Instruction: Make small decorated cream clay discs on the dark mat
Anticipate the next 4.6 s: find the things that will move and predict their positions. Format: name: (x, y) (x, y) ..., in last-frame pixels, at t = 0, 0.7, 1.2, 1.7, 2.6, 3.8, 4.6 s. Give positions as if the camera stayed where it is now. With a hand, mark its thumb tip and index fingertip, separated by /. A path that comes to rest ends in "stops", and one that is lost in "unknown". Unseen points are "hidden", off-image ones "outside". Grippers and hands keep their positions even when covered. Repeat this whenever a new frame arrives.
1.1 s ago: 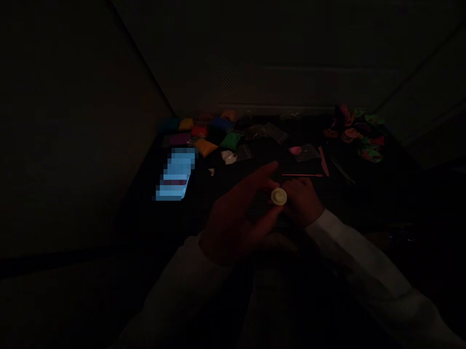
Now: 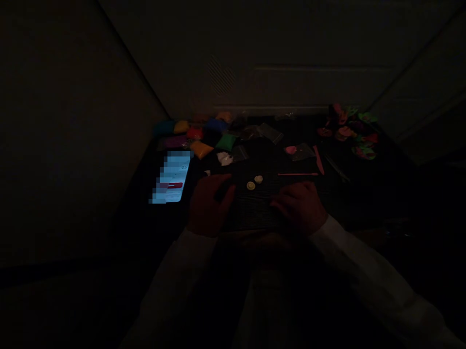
small pink clay piece: (272, 203) (271, 208) (261, 206) (274, 197) (277, 207) (268, 187) (263, 188)
left hand: (234, 188)/(231, 176) (226, 188)/(226, 180) (231, 191)/(233, 183) (233, 192)/(233, 185) (234, 196)/(235, 194) (239, 192)/(245, 187) (259, 188)/(260, 186)
right hand: (274, 203)/(273, 198) (273, 228)/(268, 206) (269, 228)/(264, 205) (274, 223)/(271, 199) (289, 202)/(285, 187) (272, 189)/(266, 183) (270, 188)/(264, 178)

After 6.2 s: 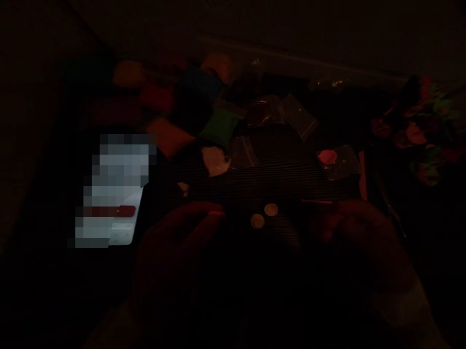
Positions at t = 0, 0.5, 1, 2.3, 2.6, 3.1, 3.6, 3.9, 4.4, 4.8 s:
small pink clay piece: (218, 212) (217, 212) (218, 212) (218, 212) (219, 211) (218, 211) (219, 211) (222, 215) (222, 219) (223, 220)
left hand: (217, 216)/(214, 213) (220, 213)/(214, 211) (219, 211)/(217, 210) (219, 213)/(216, 209) (218, 213)/(215, 210) (221, 211)/(218, 208) (217, 213)/(215, 209) (224, 217)/(220, 211) (226, 221)/(221, 217) (226, 223)/(220, 218)
right hand: (342, 221)/(333, 211) (353, 225)/(348, 231) (379, 231)/(368, 236) (364, 227)/(364, 233) (387, 233)/(374, 241) (349, 227)/(349, 222) (353, 224)/(351, 229) (331, 241)/(333, 236) (274, 233)/(268, 226) (268, 231)/(264, 222)

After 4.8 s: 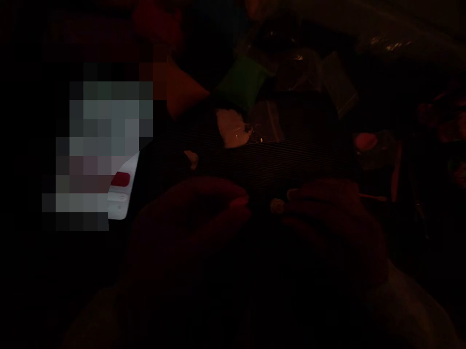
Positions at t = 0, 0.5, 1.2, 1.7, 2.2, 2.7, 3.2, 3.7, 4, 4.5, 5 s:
small pink clay piece: (242, 201) (242, 200) (244, 203) (308, 293) (297, 267) (285, 258) (246, 227) (229, 207) stops
left hand: (249, 205)/(240, 197) (248, 205)/(241, 196) (246, 209)/(247, 202) (309, 295)/(321, 299) (301, 271)/(301, 274) (286, 261)/(289, 256) (247, 226)/(250, 223) (228, 207)/(230, 202) (225, 207)/(230, 202) (230, 207)/(233, 203) (230, 209)/(233, 206)
right hand: (290, 218)/(287, 207) (288, 228)/(286, 210) (326, 234)/(322, 222) (327, 306)/(327, 306) (339, 293)/(342, 302) (339, 276)/(347, 279) (356, 273)/(364, 279) (369, 239)/(360, 243) (396, 250)/(390, 254) (463, 261)/(427, 269) (408, 246)/(423, 258)

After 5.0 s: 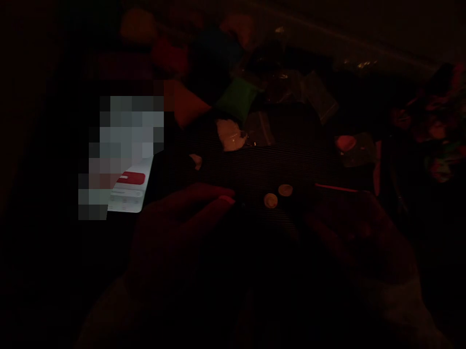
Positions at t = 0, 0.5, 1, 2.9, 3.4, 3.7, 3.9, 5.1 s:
small pink clay piece: (229, 199) (229, 199) (229, 199) hidden hidden hidden hidden (290, 304)
right hand: (365, 218)/(374, 225) (360, 223)/(357, 220) (350, 228)/(352, 225) (294, 220)/(283, 198) (295, 218)/(282, 200) (298, 220)/(285, 206) (295, 218)/(282, 204) (338, 346)/outside

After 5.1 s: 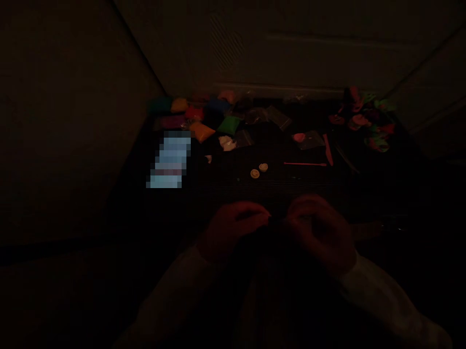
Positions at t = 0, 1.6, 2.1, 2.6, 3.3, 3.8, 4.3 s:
small pink clay piece: (267, 219) hidden hidden (224, 169) stops
right hand: (291, 224)/(288, 220) (290, 161)/(287, 166) (288, 163)/(282, 164) (285, 164)/(279, 157) (284, 157)/(285, 155) (282, 162)/(282, 159) (287, 158)/(283, 159)

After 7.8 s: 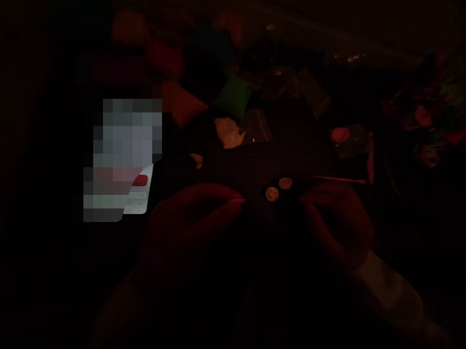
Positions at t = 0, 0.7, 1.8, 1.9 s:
small pink clay piece: hidden (310, 318) (286, 230) (285, 228)
right hand: (307, 210)/(303, 201) (327, 327)/(325, 321) (297, 240)/(293, 233) (293, 237)/(290, 230)

